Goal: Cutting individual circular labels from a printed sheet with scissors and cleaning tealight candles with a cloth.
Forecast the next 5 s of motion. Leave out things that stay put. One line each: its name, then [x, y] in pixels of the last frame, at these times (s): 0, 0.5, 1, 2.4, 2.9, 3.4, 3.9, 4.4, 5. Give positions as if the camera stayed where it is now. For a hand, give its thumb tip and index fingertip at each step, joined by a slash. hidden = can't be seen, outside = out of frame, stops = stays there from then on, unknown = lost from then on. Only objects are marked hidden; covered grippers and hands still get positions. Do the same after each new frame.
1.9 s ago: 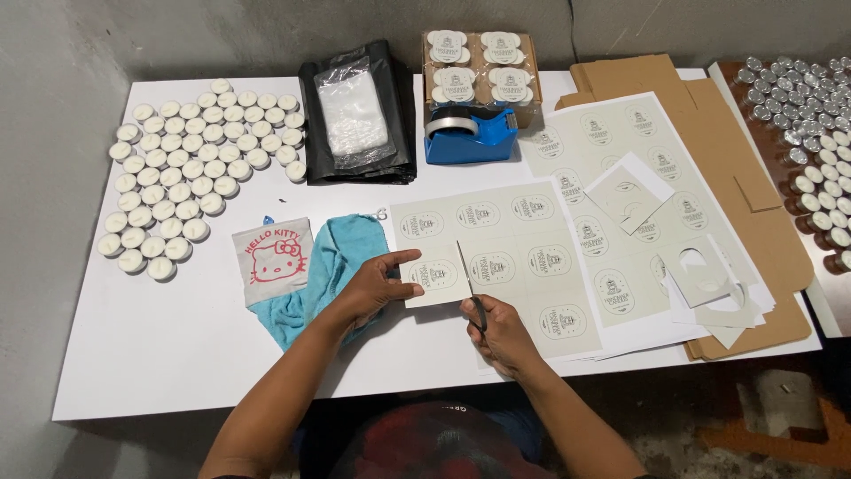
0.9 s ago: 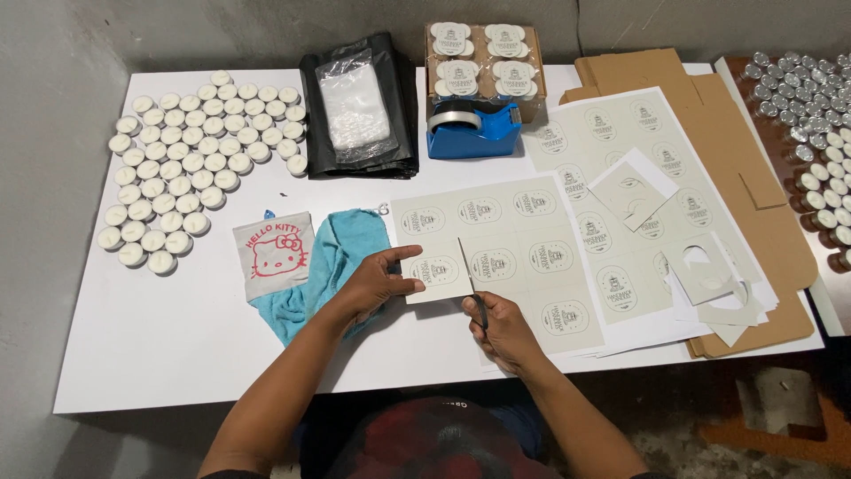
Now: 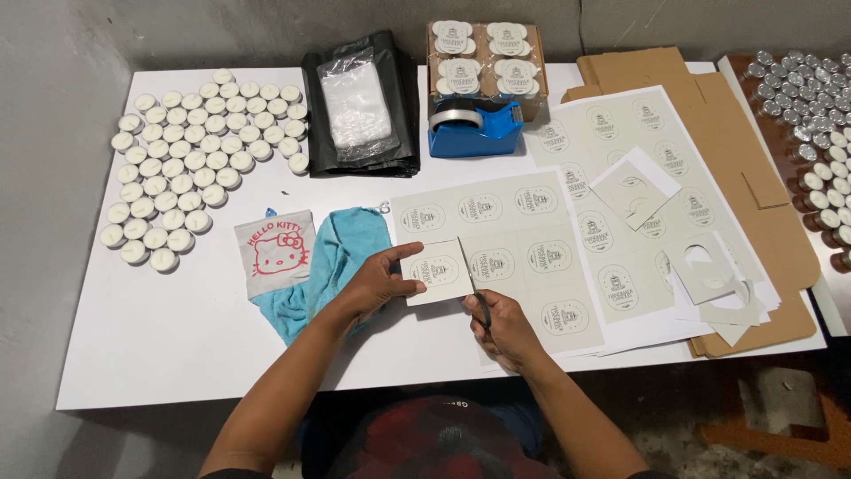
black-handled scissors: [475, 289] [473, 289] [472, 289] [495, 232] [494, 230] [484, 293] [460, 289] [455, 281] [457, 279]
small square label cutout: [435, 271] [435, 271] [432, 271] [417, 276] stops
left hand: [427, 287]/[422, 242] [426, 289]/[424, 245] [424, 288]/[421, 248] [399, 274]/[391, 250] [401, 274]/[398, 257] [399, 270]/[397, 257] [404, 274]/[401, 259] stops
right hand: [465, 295]/[463, 306] [463, 293]/[464, 308] [462, 291]/[466, 309] [506, 261]/[507, 237] [500, 258]/[504, 235] [488, 295]/[478, 314] [461, 288]/[448, 305] [451, 282]/[451, 307] [453, 285]/[453, 306]

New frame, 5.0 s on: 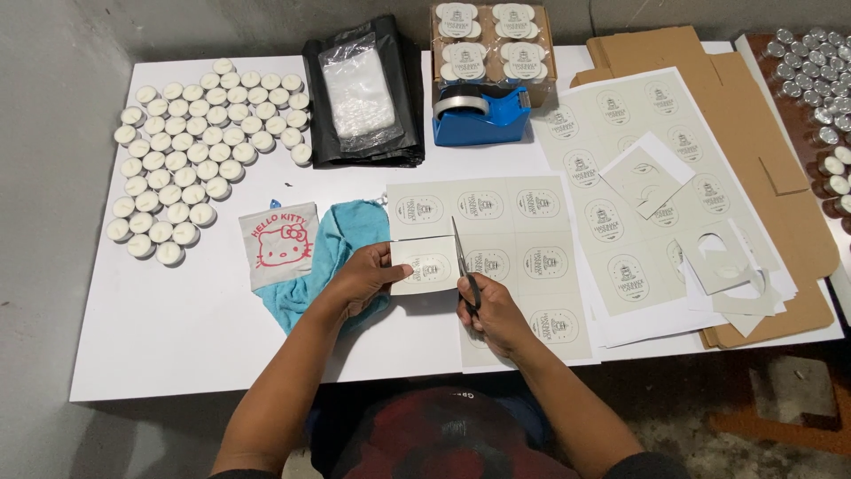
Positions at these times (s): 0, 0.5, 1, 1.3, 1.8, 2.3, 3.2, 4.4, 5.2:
black-handled scissors: [464, 270] [476, 286] [574, 250] [583, 235] [578, 232] [583, 213] hidden [565, 219] [565, 219]
printed label sheet with a cut-out corner: [488, 265] [488, 265] [481, 271] [480, 270] [462, 266] [452, 259] [488, 235] [656, 186] [657, 170]
small square label cutout: [425, 266] [420, 271] [413, 264] [408, 261] [390, 250] [378, 250] [383, 253] [386, 249] [386, 244]
left hand: [414, 270]/[413, 252] [411, 265]/[408, 251] [395, 243]/[389, 242] [396, 232]/[391, 232] [374, 233]/[379, 225] [360, 235]/[366, 225] [366, 243]/[365, 228] [366, 249]/[371, 232] [364, 251]/[362, 220]
right hand: [460, 276]/[461, 298] [486, 291]/[460, 302] [565, 292]/[575, 253] [580, 273]/[584, 238] [583, 261]/[589, 230] [586, 235]/[596, 218] [587, 206]/[588, 189] [671, 94]/[626, 102] [642, 95]/[622, 79]

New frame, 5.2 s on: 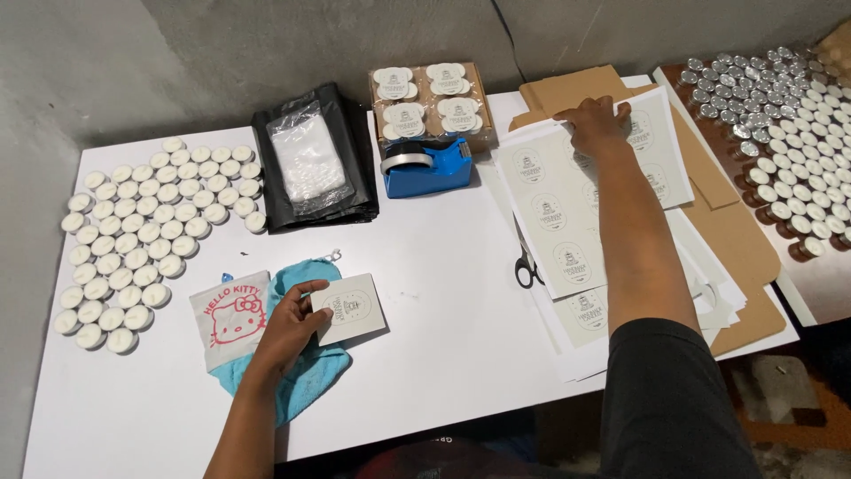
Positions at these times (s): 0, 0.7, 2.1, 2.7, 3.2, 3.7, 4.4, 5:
small square label cutout: [347, 309] [357, 299] [476, 207] [480, 209] [479, 209] [486, 206] stops
left hand: [328, 315]/[324, 283] [326, 310]/[319, 278] [295, 348]/[291, 343] [236, 355]/[232, 357] [235, 349]/[231, 350] [234, 351]/[231, 352] stops
right hand: [579, 132]/[559, 120] [577, 134]/[561, 125] [485, 215]/[494, 209] [493, 212]/[497, 202] [479, 210]/[481, 204] [350, 229]/[342, 217] [338, 192]/[329, 181] [338, 208]/[329, 203]

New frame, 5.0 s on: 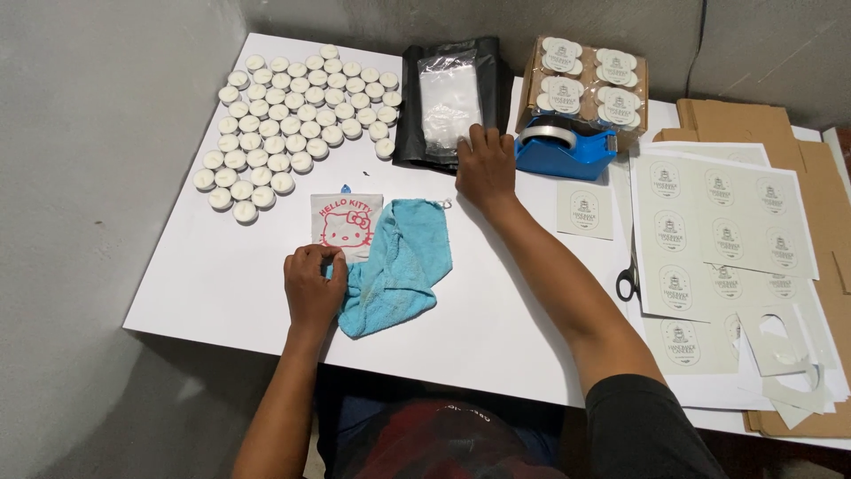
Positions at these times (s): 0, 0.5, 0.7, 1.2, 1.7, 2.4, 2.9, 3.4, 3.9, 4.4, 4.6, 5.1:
turquoise Hello Kitty cloth: [383, 259] [383, 259] [383, 259] [383, 259] [383, 259] [383, 259] [383, 259] [383, 259] [428, 261] [543, 246] [525, 246] [495, 239]
white tealight candle: [386, 148] [386, 148] [386, 148] [386, 148] [386, 148] [383, 150] [369, 176] [365, 202] [385, 205] [419, 214] [427, 216] [450, 244]
left hand: [338, 253]/[336, 252] [339, 253]/[336, 253] [334, 252]/[334, 253] [329, 241]/[327, 240] [365, 177]/[358, 171] [394, 152]/[373, 154] [381, 184]/[362, 176] [370, 212]/[361, 200] [392, 217]/[385, 202] [423, 227]/[418, 211] [432, 228]/[426, 213] [453, 255]/[450, 236]
right hand: [469, 157]/[464, 149] [381, 162]/[402, 147] [382, 163]/[401, 143] [541, 245]/[550, 230] [583, 281]/[591, 271] [574, 279]/[579, 270] [483, 237]/[488, 227] [441, 225]/[451, 219] [507, 211]/[504, 222] [660, 214]/[641, 201] [589, 234]/[581, 228] [485, 270]/[492, 241]

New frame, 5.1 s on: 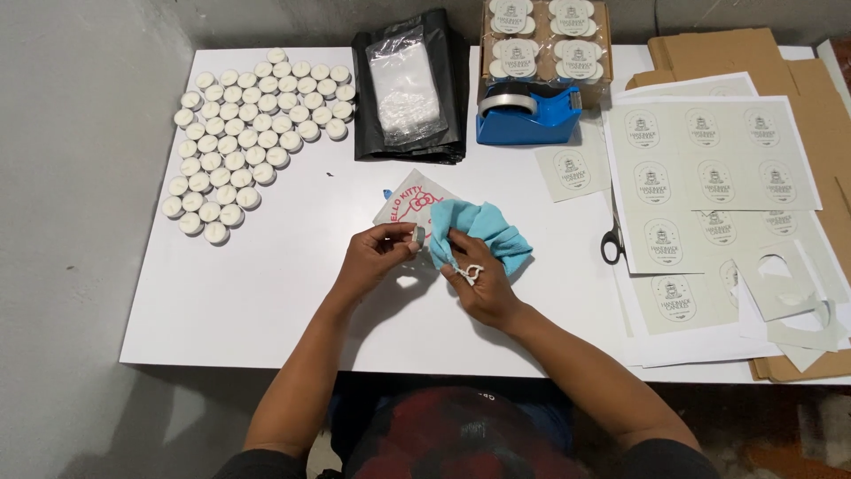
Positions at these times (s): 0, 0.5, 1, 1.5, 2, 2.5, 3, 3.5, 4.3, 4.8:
white tealight candle: [416, 237] [413, 246] [421, 242] [429, 239] [437, 235] [430, 224] hidden hidden [429, 220] [427, 225]
left hand: [416, 248]/[413, 228] [417, 259]/[417, 238] [419, 252]/[418, 233] [421, 255]/[422, 231] [436, 251]/[436, 222] [432, 235]/[424, 211] [435, 245]/[430, 228] [436, 250]/[426, 217] [432, 227]/[424, 210] [433, 228]/[424, 213]
right hand: [444, 261]/[447, 230] [440, 271]/[424, 247] [438, 256]/[423, 236] [442, 248]/[433, 224] [443, 249]/[434, 237] [443, 252]/[438, 229] [448, 248]/[436, 221] [450, 250]/[441, 217] [452, 251]/[448, 217] [451, 248]/[436, 229]

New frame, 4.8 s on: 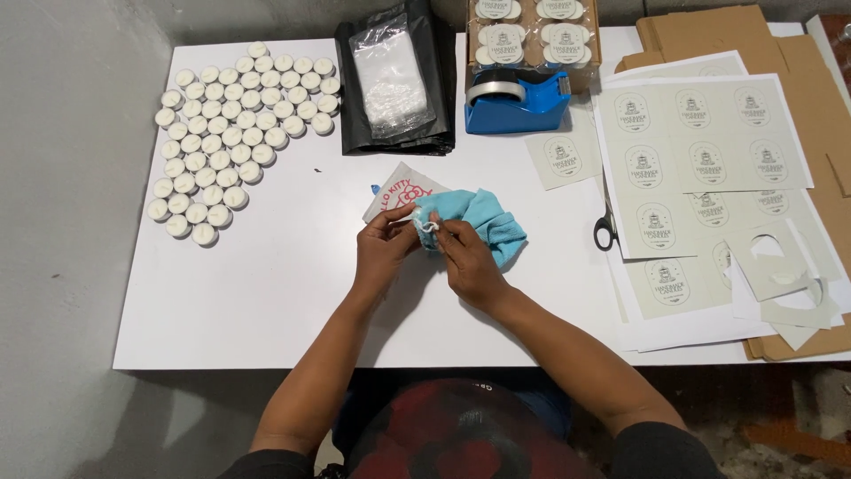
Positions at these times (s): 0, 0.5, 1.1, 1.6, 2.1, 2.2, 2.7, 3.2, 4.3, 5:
turquoise Hello Kitty cloth: [453, 212] [453, 212] [454, 211] [455, 213] [452, 219] [466, 225] [538, 270] [553, 279] [553, 275] [536, 247]
white tealight candle: [418, 218] [432, 228] [431, 229] [422, 228] [395, 202] [389, 200] [420, 189] [487, 165] [515, 148] [512, 148]
left hand: [423, 221]/[415, 206] [435, 235]/[426, 209] [435, 242]/[423, 212] [430, 234]/[417, 214] [397, 213]/[386, 193] [392, 209]/[380, 191] [422, 201]/[412, 177] [487, 178]/[477, 160] [515, 164]/[502, 143] [439, 197]/[428, 182]
right hand: [443, 241]/[427, 222] [451, 237]/[436, 214] [449, 240]/[432, 219] [445, 246]/[431, 227] [464, 248]/[459, 225] [478, 252]/[471, 227] [556, 308]/[550, 279] [569, 321]/[570, 295] [569, 314]/[571, 287] [548, 245]/[552, 223]

